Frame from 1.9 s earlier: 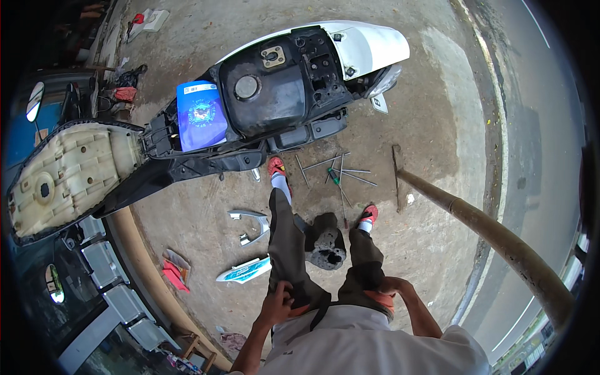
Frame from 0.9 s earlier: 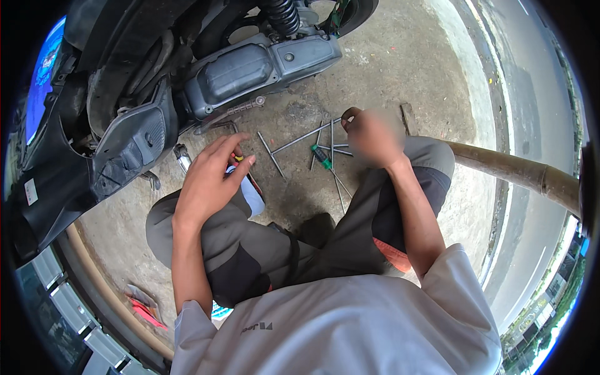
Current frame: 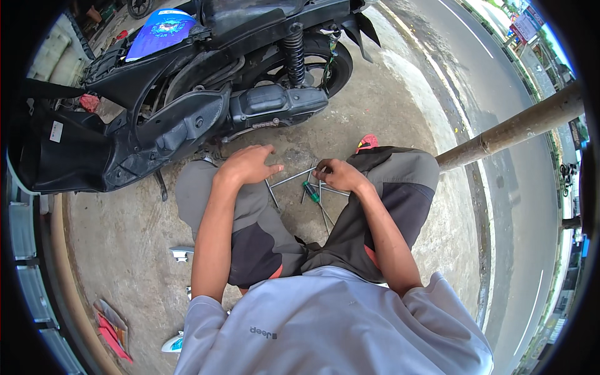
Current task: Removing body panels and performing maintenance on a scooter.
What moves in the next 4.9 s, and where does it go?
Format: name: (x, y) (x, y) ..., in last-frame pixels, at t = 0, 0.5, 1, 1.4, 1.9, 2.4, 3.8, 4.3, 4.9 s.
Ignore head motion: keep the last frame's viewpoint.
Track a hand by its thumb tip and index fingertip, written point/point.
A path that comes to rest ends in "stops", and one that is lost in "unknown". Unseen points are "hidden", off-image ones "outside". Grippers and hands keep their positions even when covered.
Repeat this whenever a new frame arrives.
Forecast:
large steel T-handle socket wrench: (289, 179) (289, 179) (289, 179) (289, 179) (289, 179) (289, 179) (334, 54) (294, 60) (284, 60)
small thin T-handle socket wrench: (335, 179) (335, 179) (333, 185) (332, 178) (337, 170) (329, 163) stops
left hand: (282, 169)/(272, 151) (311, 183)/(301, 162) (300, 194)/(289, 172) (296, 187)/(287, 169) (285, 184)/(275, 166) (277, 189)/(268, 171) (273, 108)/(289, 97) (273, 97)/(282, 88) (276, 94)/(280, 93)
right hand: (313, 174)/(319, 173) (308, 173)/(310, 178) (315, 199)/(333, 198) (314, 197)/(322, 196) (328, 187)/(328, 188) (326, 195)/(330, 190) (326, 59)/(325, 50) (310, 57)/(307, 47) (304, 56)/(301, 49)

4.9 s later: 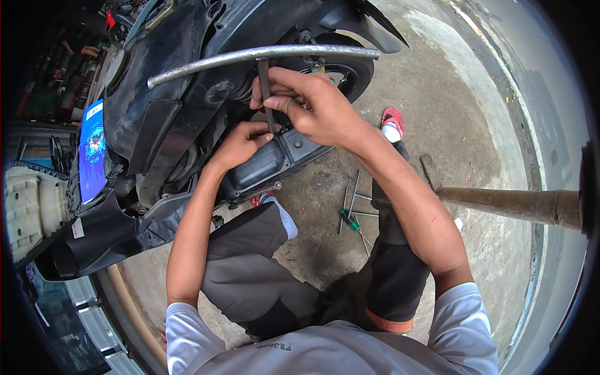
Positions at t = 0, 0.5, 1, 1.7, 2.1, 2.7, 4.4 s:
large steel T-handle socket wrench: (265, 86) (275, 69) (295, 115) (294, 87) (265, 100) (248, 112) (193, 144)
left hand: (270, 137)/(277, 131) (276, 129)/(271, 120) (270, 136)/(280, 125) (278, 132)/(278, 123) (261, 139)/(276, 120) (272, 131)/(267, 110) (230, 144)/(228, 123)
right hand: (272, 103)/(263, 93) (258, 56)/(253, 69) (271, 119)/(273, 108) (279, 112)/(290, 83) (235, 130)/(250, 94) (266, 133)/(263, 106) (238, 152)/(223, 143)

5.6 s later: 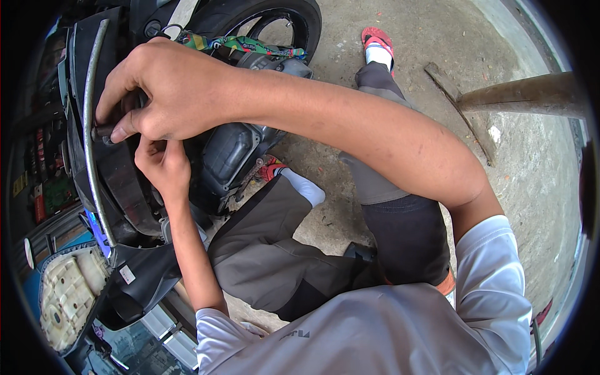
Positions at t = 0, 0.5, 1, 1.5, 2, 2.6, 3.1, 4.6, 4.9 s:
large steel T-handle socket wrench: (109, 131) (113, 147) (144, 145) (148, 142) (156, 143) (144, 129) (158, 134) (139, 143) (143, 142)
left hand: (173, 121)/(174, 127) (166, 140)/(165, 134) (185, 148)/(181, 144) (191, 136)/(193, 139) (192, 136)/(190, 131) (197, 136)/(187, 126) (194, 117)/(176, 114) (186, 136)/(176, 120) (185, 131)/(176, 126)
right hand: (127, 135)/(109, 122) (131, 152)/(111, 141) (141, 156)/(134, 139) (152, 143)/(139, 135) (161, 140)/(153, 132) (157, 134)/(146, 132) (159, 135)/(142, 126) (151, 138)/(138, 139) (166, 142)/(148, 130)

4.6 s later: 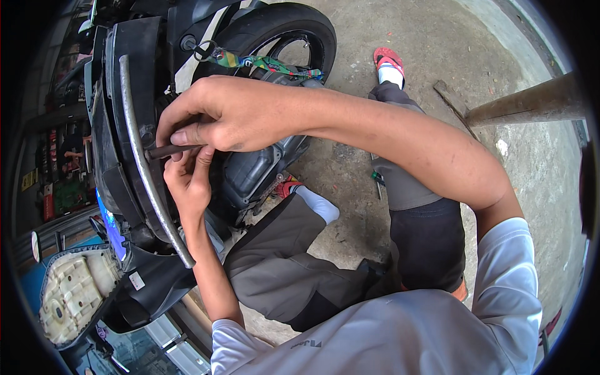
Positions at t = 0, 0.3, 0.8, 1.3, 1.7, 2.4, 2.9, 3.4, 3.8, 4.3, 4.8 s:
large steel T-handle socket wrench: (167, 151) (171, 150) (169, 152) (167, 160) (125, 234) (212, 229) (218, 218) (247, 207) (261, 190) (254, 183) (255, 179)
left hand: (210, 149)/(201, 133) (210, 144)/(202, 138) (209, 145)/(197, 134) (216, 143)/(206, 132) (136, 232)/(158, 217) (213, 211)/(232, 235) (227, 206)/(244, 227) (251, 192)/(269, 211) (263, 173)/(281, 192) (258, 168)/(279, 191) (260, 167)/(282, 190)
right hand: (183, 146)/(168, 146) (197, 151)/(180, 139) (194, 158)/(178, 143) (190, 160)/(168, 153) (243, 129)/(240, 125) (271, 123)/(268, 122) (273, 120)/(267, 119) (281, 114)/(273, 113) (277, 122)/(269, 119) (276, 118)/(275, 111) (280, 117)/(277, 111)

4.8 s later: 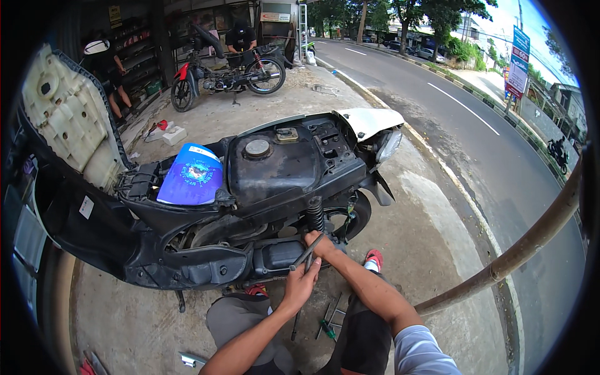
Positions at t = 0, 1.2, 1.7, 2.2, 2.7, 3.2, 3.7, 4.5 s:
large steel T-handle socket wrench: (307, 262) (302, 277) (322, 284) (323, 289) (328, 297) (322, 290) (280, 264) (275, 267)
left hand: (318, 259)/(313, 278) (309, 271)/(304, 273) (334, 280)/(331, 283) (334, 284)/(334, 286) (340, 294)/(339, 297) (334, 285)/(333, 287) (287, 263)/(280, 252) (281, 267)/(274, 251)
right hand: (307, 247)/(308, 242) (307, 242)/(300, 238) (288, 273)/(279, 239) (289, 271)/(276, 240) (291, 271)/(273, 241) (292, 273)/(275, 240) (306, 244)/(304, 242) (306, 246)/(301, 242)

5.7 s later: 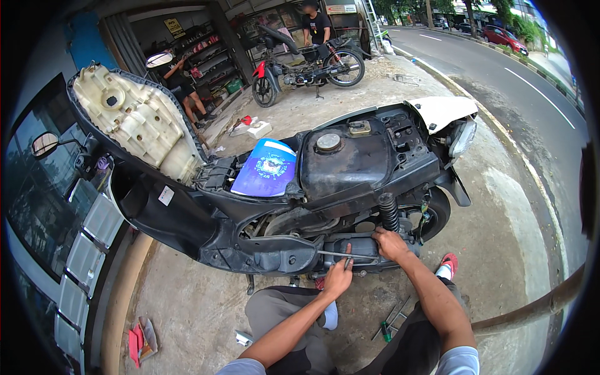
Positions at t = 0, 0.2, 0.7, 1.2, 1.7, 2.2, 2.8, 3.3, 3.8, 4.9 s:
large steel T-handle socket wrench: (347, 262) (347, 261) (339, 256) stops
left hand: (352, 262)/(348, 245) (352, 261)/(348, 246) (344, 253)/(339, 241) stops

